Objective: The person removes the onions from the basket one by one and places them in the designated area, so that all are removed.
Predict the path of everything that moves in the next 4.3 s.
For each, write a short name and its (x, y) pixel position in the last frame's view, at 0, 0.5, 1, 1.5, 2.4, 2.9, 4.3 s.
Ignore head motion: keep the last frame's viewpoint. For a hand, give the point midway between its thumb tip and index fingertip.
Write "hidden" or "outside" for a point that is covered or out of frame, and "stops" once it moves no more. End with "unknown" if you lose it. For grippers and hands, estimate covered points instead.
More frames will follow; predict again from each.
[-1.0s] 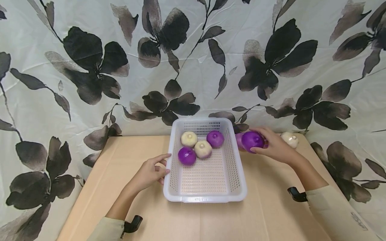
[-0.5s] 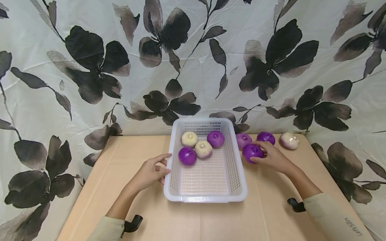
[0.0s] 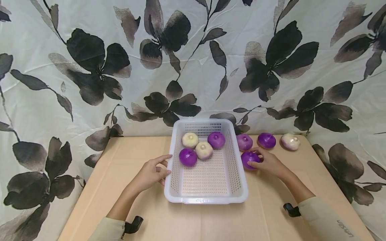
right hand: (249, 157) (249, 157) (248, 157) (248, 157) (249, 157) (250, 145) (186, 149)

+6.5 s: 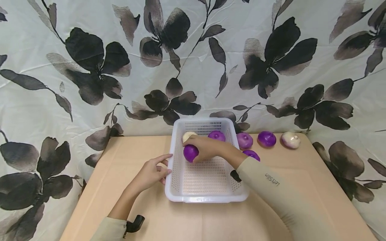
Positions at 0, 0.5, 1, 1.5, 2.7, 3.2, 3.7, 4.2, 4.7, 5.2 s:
dark purple onion: (191, 153) (207, 138) (236, 132) (267, 132) (277, 157) (277, 157) stops
right hand: (187, 155) (202, 139) (231, 132) (265, 129) (278, 154) (276, 154) (276, 154) (276, 155) (278, 148) (258, 138)

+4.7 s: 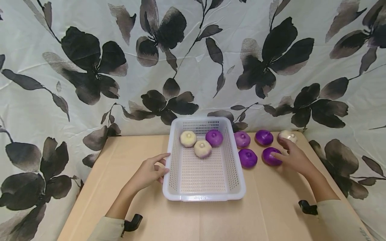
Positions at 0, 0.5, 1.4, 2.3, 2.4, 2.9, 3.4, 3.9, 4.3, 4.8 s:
right hand: (275, 146) (255, 136) (205, 127) (195, 143) (195, 143) (197, 148) (197, 153) (197, 156) (198, 156) (200, 149)

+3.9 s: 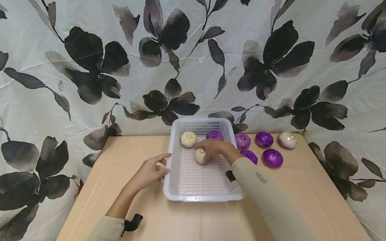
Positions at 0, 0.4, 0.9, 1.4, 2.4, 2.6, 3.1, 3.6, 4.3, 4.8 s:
white onion with purple tinge: (201, 155) (203, 156) (206, 147) (223, 142) (272, 138) (282, 139) (295, 149) (298, 156) stops
right hand: (198, 156) (199, 157) (202, 149) (216, 143) (268, 135) (279, 136) (292, 145) (298, 152) (300, 152) (302, 152)

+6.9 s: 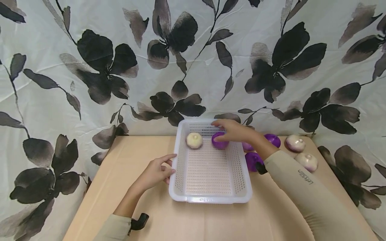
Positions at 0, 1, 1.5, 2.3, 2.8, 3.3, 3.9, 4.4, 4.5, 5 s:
cream white onion: (194, 140) (194, 141) (193, 141) (194, 139) (201, 123) (218, 109) (245, 123) (265, 151) (267, 155) (264, 176)
right hand: (212, 132) (195, 137) (193, 139) (192, 140) (199, 124) (216, 109) (243, 123) (264, 151) (265, 155) (262, 177)

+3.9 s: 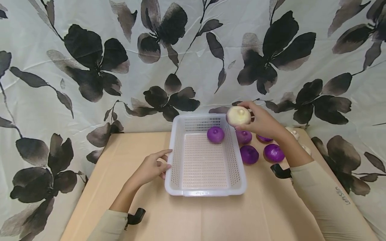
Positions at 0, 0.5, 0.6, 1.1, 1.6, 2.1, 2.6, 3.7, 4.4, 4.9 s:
cream white onion: (238, 116) (259, 143) (260, 146) (258, 167) (256, 178) (255, 180) (256, 182) stops
right hand: (237, 116) (257, 142) (259, 147) (257, 168) (254, 179) (253, 180) (253, 180) (251, 151) (219, 129) (211, 126)

